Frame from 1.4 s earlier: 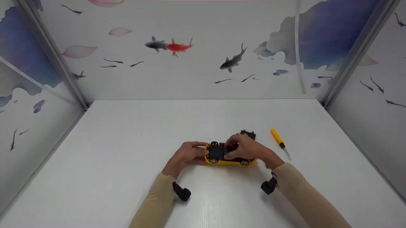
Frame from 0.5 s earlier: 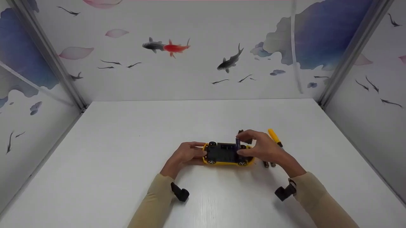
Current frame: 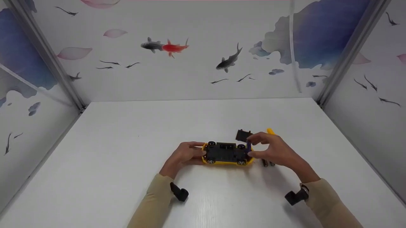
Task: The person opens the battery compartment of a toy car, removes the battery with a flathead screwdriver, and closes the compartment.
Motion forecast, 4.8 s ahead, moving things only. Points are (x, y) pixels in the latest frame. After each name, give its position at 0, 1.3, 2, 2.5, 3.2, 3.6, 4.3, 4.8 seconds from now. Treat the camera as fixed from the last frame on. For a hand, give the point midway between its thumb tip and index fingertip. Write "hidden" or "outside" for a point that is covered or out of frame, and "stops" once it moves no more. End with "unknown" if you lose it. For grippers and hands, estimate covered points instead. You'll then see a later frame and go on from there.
yellow toy car: (228, 154) (228, 154) (228, 154) (228, 154) (228, 153) (226, 150) (226, 139) (226, 133)
dark blue battery: (249, 146) (273, 145) (276, 156) stops
left hand: (209, 149) (209, 149) (209, 149) (209, 149) (209, 148) (207, 146) (205, 138) (205, 136)
right hand: (250, 148) (275, 146) (276, 156) (276, 159) (274, 155) (263, 150) (249, 144) (246, 137)

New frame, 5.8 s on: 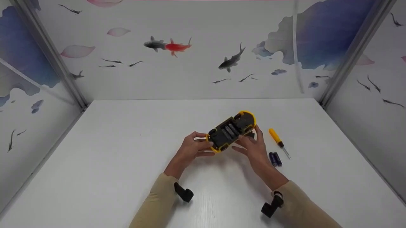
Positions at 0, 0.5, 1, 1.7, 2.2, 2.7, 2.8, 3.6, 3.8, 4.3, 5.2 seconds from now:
yellow toy car: (232, 132) (234, 133) (234, 137) (226, 145) (225, 147) (224, 149) (224, 150) (222, 151) stops
right hand: (250, 130) (252, 130) (251, 133) (241, 137) (239, 138) (238, 140) (237, 140) (239, 143) (243, 140) (252, 133) (255, 133)

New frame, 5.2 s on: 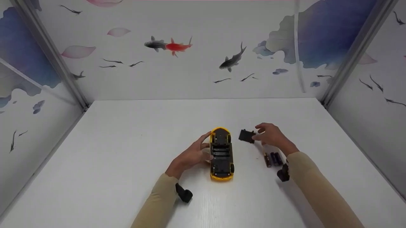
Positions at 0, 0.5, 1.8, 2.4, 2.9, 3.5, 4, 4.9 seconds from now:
black battery cover: (247, 136) (247, 136) (247, 136) (245, 134) (241, 122) (234, 125) (225, 135) (221, 149)
right hand: (256, 133) (254, 135) (254, 137) (253, 130) (251, 118) (244, 119) (236, 129) (230, 141)

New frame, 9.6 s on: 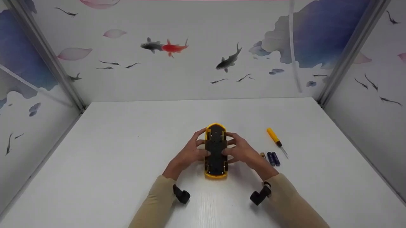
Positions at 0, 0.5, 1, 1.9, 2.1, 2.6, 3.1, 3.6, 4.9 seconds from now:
yellow toy car: (216, 151) (216, 150) (215, 145) (213, 141) (213, 141) (213, 141) (214, 140) (217, 139) (212, 141)
black battery cover: (216, 149) (216, 150) (215, 144) (214, 140) (213, 141) (215, 140) hidden hidden hidden
left hand: (212, 142) (211, 140) (208, 134) (207, 133) (206, 133) (209, 135) (209, 133) (210, 136) (208, 137)
right hand: (227, 142) (227, 143) (226, 138) (224, 139) (223, 140) (219, 137) (217, 138) (225, 135) (224, 136)

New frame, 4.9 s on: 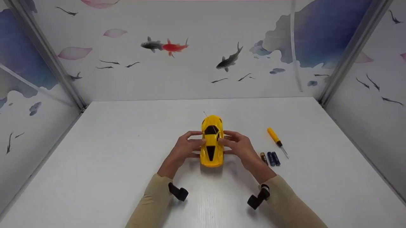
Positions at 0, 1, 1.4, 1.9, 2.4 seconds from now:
yellow toy car: (212, 141) (201, 147) (197, 146) (190, 144) (187, 144)
left hand: (208, 137) (198, 142) (194, 141) (187, 139) (184, 139)
right hand: (224, 136) (213, 142) (209, 143) (202, 141) (198, 140)

